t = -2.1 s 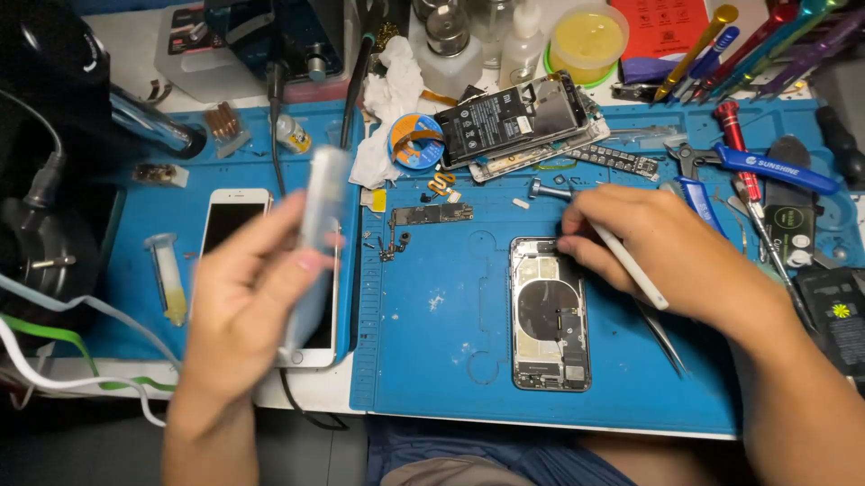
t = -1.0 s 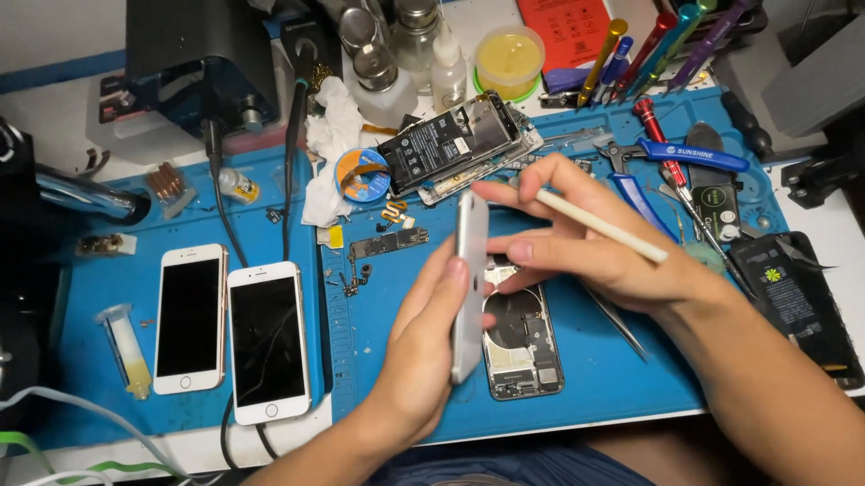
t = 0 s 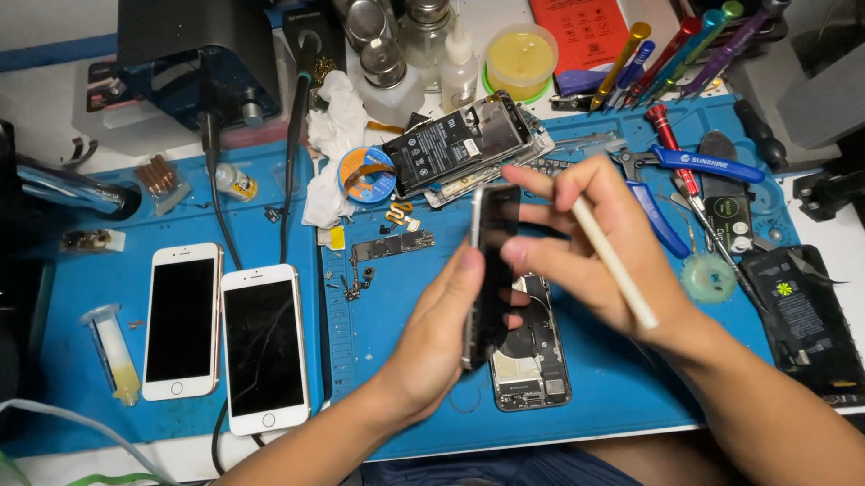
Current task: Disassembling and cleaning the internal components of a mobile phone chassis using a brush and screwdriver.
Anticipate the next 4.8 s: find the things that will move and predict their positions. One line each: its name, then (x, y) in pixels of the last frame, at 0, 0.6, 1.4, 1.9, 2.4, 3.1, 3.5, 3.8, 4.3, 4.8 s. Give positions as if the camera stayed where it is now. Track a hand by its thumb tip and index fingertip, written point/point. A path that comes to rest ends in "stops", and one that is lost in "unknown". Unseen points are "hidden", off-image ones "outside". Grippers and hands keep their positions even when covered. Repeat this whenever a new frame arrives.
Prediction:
white iPhone chassis: (477, 279) (511, 281) (477, 277) (478, 280) (456, 299) (434, 342) (437, 344) (437, 344) (442, 351) (445, 347)
black iPhone screen assembly: (496, 274) (542, 279) (567, 258) (566, 260) (574, 250) (593, 229) (596, 223) (595, 223) (589, 230) (588, 230)
white-handled craft knife: (608, 254) (619, 250) (672, 208) (663, 201) (670, 191) (682, 168) (687, 162) (689, 163) (680, 169) (678, 171)
left hand: (475, 257)/(510, 237) (502, 282)/(497, 220) (457, 287)/(494, 259) (457, 285)/(503, 265) (454, 293)/(476, 262) (432, 339)/(388, 275) (434, 341)/(386, 272) (432, 341)/(388, 271) (468, 338)/(401, 275) (448, 341)/(400, 274)
right hand: (515, 258)/(566, 212) (522, 232)/(579, 207) (563, 202)/(614, 170) (556, 203)/(601, 170) (563, 195)/(609, 161) (588, 175)/(627, 144) (594, 170)/(633, 141) (593, 171)/(632, 138) (583, 177)/(621, 145) (580, 176)/(618, 146)

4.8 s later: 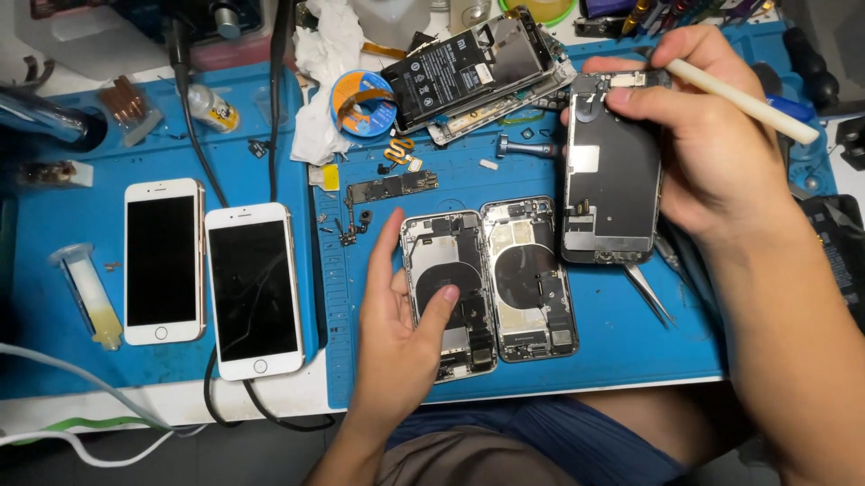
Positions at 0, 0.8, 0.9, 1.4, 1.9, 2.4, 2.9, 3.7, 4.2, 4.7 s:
black iPhone screen assembly: (614, 167) (609, 168) (610, 168) (609, 169) (646, 149) (645, 149) (638, 149) stops
white-handled craft knife: (730, 94) (728, 97) (728, 96) (726, 97) (780, 78) (774, 79) (763, 80) stops
left hand: (452, 288)/(401, 215) (448, 287)/(398, 214) (447, 287)/(399, 214) (451, 289)/(402, 215) (478, 307)/(402, 218) (465, 305)/(401, 216) (455, 306)/(400, 213) (451, 306)/(399, 215) (458, 309)/(409, 216) (461, 309)/(415, 216)
right hand: (611, 103)/(660, 64) (608, 106)/(656, 65) (608, 106)/(656, 65) (607, 105)/(657, 65) (649, 83)/(701, 38) (647, 81)/(695, 37) (640, 85)/(687, 40) (637, 87)/(682, 45) stops

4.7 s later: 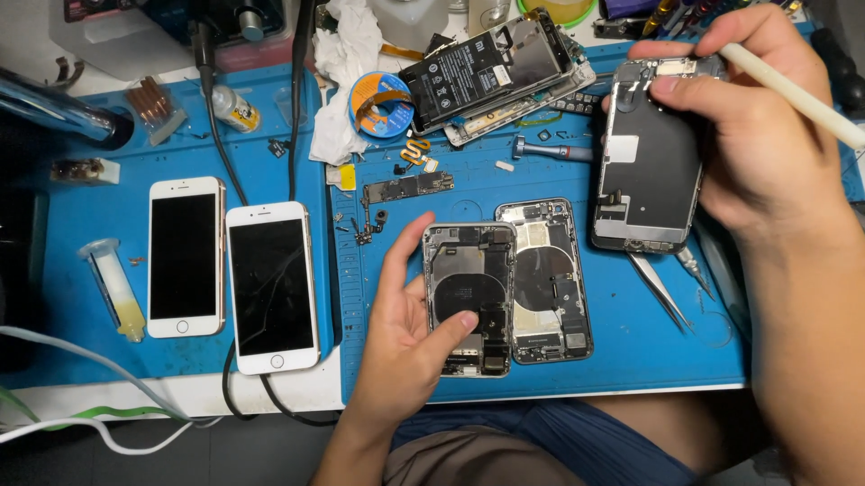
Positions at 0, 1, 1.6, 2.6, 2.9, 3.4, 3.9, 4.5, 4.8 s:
white-handled craft knife: (787, 89) (782, 86) (777, 85) (779, 87) (782, 89) (783, 89) (785, 90) (757, 72) (737, 62)
left hand: (477, 310)/(432, 217) (467, 305)/(416, 215) (467, 305)/(413, 213) (481, 307)/(418, 211) (472, 299)/(409, 210) (465, 279)/(424, 216) (436, 259)/(408, 215) (385, 257)/(392, 244) (299, 268)/(340, 277)

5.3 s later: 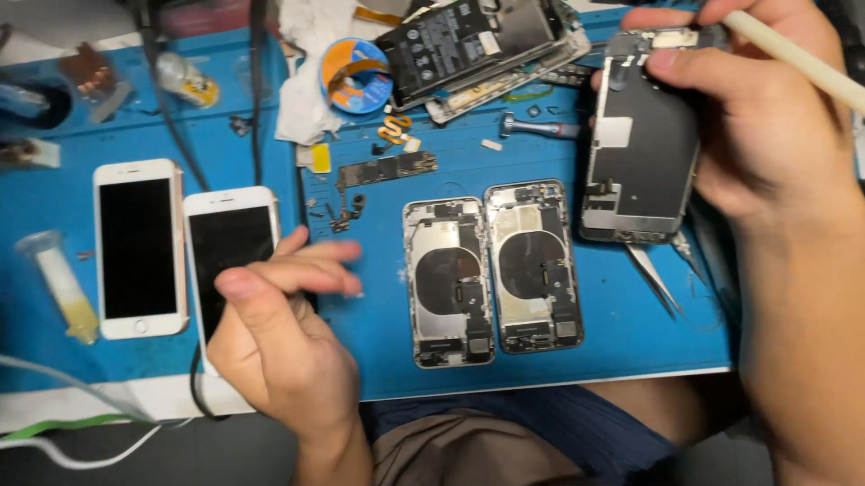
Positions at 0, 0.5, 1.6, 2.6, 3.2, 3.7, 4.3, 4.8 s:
black iPhone screen assembly: (646, 136) (650, 137) (653, 139) (637, 145) (608, 176) (500, 206) (500, 216) (128, 239)
white-handled craft knife: (791, 55) (806, 63) (812, 65) (795, 65) (786, 93) (768, 107) (715, 128) (768, 81)
left hand: (227, 281)/(333, 285) (288, 306)/(324, 265) (425, 295)/(457, 275) (461, 147)/(456, 160) (560, 245)/(571, 199) (520, 235)/(600, 239) (534, 300)/(448, 144) (193, 271)/(35, 202)
right hand: (652, 70)/(702, 21) (653, 68)/(654, 19) (664, 68)/(716, 18) (645, 76)/(701, 25) (641, 109)/(676, 65) (611, 145)/(660, 65) (579, 159)/(607, 104) (654, 96)/(664, 65)

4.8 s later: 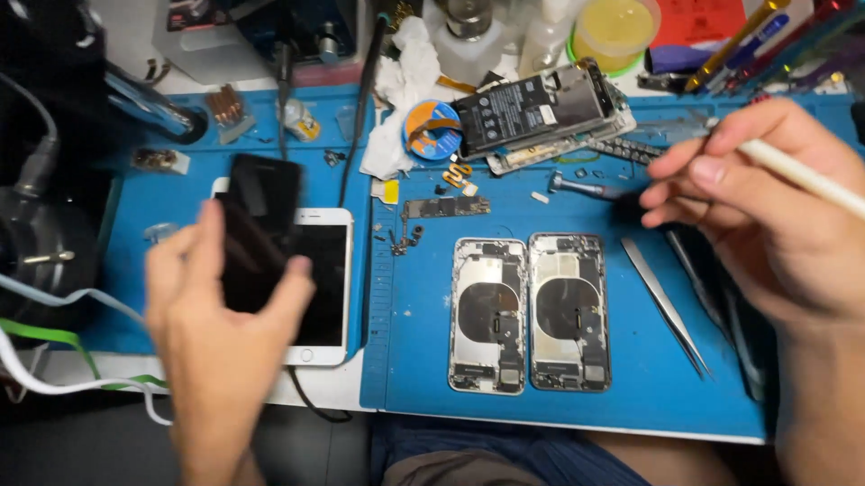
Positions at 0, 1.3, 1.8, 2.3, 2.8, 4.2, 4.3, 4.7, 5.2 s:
white iPhone chassis: (488, 316) (488, 316) (488, 316) (493, 314) (435, 321) (424, 320) stops
black iPhone screen assembly: (259, 234) (230, 248) stops
dark iPhone chassis: (569, 312) (569, 312) (569, 312) (570, 310) (570, 309) (565, 321) (564, 345) (602, 342) (615, 365)
white-handled craft knife: (797, 171) (675, 392) (605, 387) (608, 392) (603, 397) (637, 417) (689, 425) (727, 400) (718, 386)
left hand: (296, 267)/(207, 197) (402, 337)/(396, 305) (458, 317)/(448, 316) (461, 307)/(454, 297) (405, 320)/(401, 302) (547, 331)/(569, 289) (541, 346)/(553, 302) (607, 371)/(605, 280) (607, 389)/(638, 304)
right hand: (698, 173)/(708, 149) (625, 374)/(616, 354) (528, 394)/(571, 333) (528, 394)/(579, 352) (531, 392)/(574, 359) (552, 426)/(602, 389) (648, 423)/(655, 400) (678, 371)/(693, 357) (665, 358)/(691, 348)

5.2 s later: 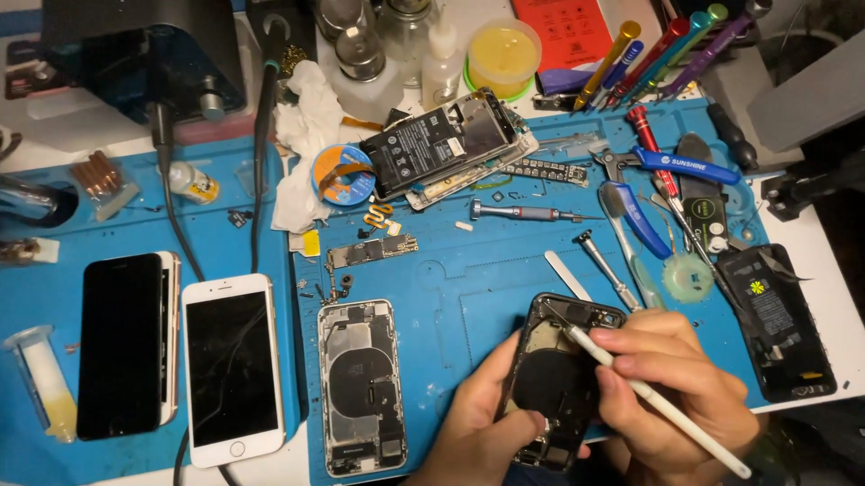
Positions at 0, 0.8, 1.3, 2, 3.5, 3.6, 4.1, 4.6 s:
dark iPhone chassis: (557, 381) (556, 380) (546, 369) (517, 368) (506, 382) stops
white-handled craft knife: (645, 392) (634, 386) (627, 359) (616, 362) (592, 410) (585, 416) (582, 419) (589, 412)
left hand: (551, 415)/(565, 320) (552, 409)/(544, 304) (536, 406)/(521, 356) (506, 418)/(531, 333) (451, 307)/(544, 350) stops
right hand: (597, 373)/(616, 359) (585, 359)/(598, 357) (587, 346)/(599, 334) (572, 345)/(590, 341) (552, 384)/(568, 381) (543, 397)/(561, 391) (538, 397)/(551, 392) (550, 379)/(566, 380)

